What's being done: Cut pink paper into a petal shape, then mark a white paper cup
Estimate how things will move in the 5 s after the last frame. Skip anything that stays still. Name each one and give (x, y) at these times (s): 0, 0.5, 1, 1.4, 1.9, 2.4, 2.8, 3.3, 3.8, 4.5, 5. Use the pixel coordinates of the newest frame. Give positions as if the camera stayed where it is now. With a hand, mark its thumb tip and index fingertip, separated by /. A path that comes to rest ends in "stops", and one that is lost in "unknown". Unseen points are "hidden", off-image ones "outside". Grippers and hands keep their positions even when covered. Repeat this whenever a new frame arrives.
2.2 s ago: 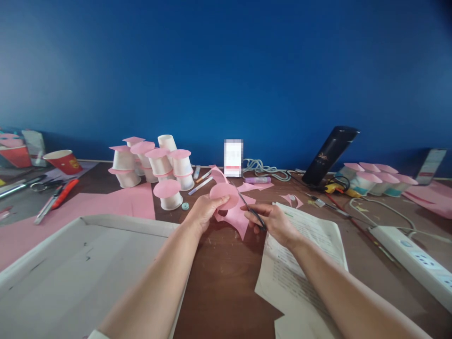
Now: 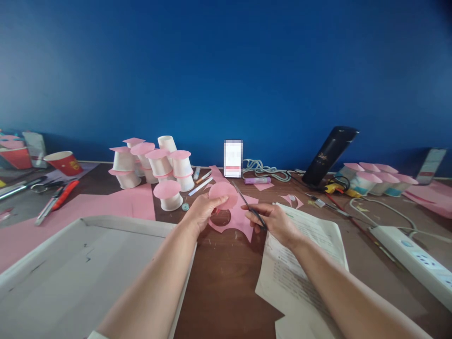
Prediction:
pink paper circle: (223, 195) (225, 197) (225, 197) (225, 197) (225, 198) (225, 196) (223, 189) (217, 186) (217, 182) stops
left hand: (230, 196)/(228, 197) (230, 198)/(227, 201) (231, 198)/(228, 201) (231, 199)/(227, 202) (231, 199)/(226, 203) (230, 198)/(228, 199) (228, 194)/(227, 194) (220, 190)/(216, 190) (216, 187)/(213, 188) (217, 187)/(215, 188) (221, 189)/(217, 189)

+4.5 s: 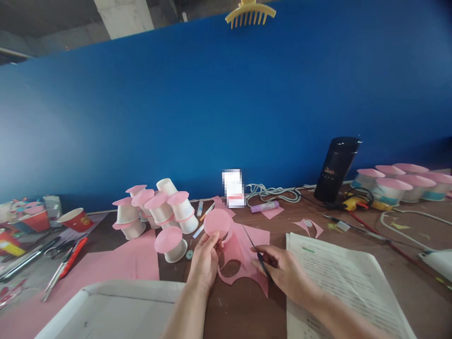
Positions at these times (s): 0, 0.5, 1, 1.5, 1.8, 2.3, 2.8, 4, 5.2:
pink paper circle: (218, 224) (215, 224) (217, 226) (216, 230) (218, 230) (216, 225) (214, 228) (233, 232) (219, 224)
black-handled scissors: (257, 252) (256, 254) (255, 255) (255, 256) (254, 256) (255, 257) (255, 258) (257, 252) (250, 262)
left hand: (219, 231)/(217, 230) (222, 233)/(220, 231) (222, 232)/(219, 234) (222, 233)/(219, 233) (223, 233)/(220, 234) (219, 233)/(217, 236) (221, 232)/(217, 229) (233, 238)/(235, 242) (219, 229)/(218, 232)
right hand: (254, 260)/(251, 250) (253, 262)/(249, 252) (252, 263)/(249, 253) (251, 265)/(249, 259) (251, 265)/(248, 259) (251, 265)/(248, 255) (251, 266)/(248, 254) (261, 260)/(261, 253) (246, 266)/(242, 258)

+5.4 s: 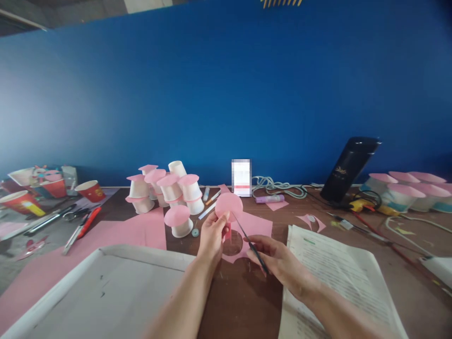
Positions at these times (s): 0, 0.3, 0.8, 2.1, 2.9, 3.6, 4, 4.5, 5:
pink paper circle: (229, 207) (232, 209) (233, 210) (231, 212) (224, 206) (246, 220) (245, 221) (257, 241) (258, 246)
black-handled scissors: (251, 245) (251, 243) (251, 244) (252, 245) (262, 234) (267, 240) (266, 239) (273, 225) (280, 228)
left hand: (229, 211)/(226, 217) (233, 213)/(230, 220) (233, 215)/(231, 221) (232, 215)/(229, 222) (224, 212)/(221, 215) (244, 224)/(240, 230) (243, 225)/(239, 231) (248, 236)/(242, 225) (242, 232)/(241, 227)
right hand: (247, 250)/(242, 243) (245, 249)/(242, 241) (246, 248)/(242, 240) (247, 251)/(245, 241) (269, 243)/(268, 237) (278, 249)/(274, 247) (278, 252)/(270, 240) (286, 226)/(279, 219) (269, 203)/(269, 197)

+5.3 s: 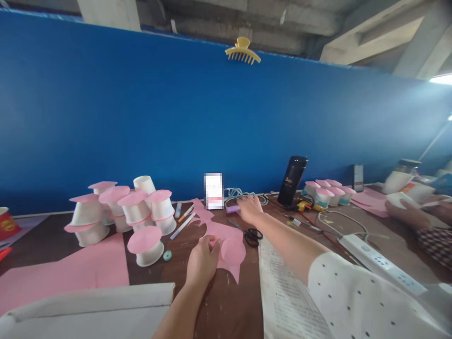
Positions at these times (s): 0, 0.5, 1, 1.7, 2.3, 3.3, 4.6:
purple glue stick: (237, 208) (238, 221) (234, 225) (235, 225) (234, 226) (236, 228) (252, 218)
left hand: (218, 242)/(217, 241) (217, 236)/(219, 233) (231, 244)/(226, 240) (234, 244)/(227, 255) (234, 245)/(227, 255) (232, 243)/(227, 241) unknown
right hand: (239, 210)/(238, 206) (237, 223)/(231, 220) (233, 229)/(232, 229) (235, 229)/(232, 237) (237, 227)/(231, 235) (236, 227)/(233, 234) (249, 215)/(244, 223)

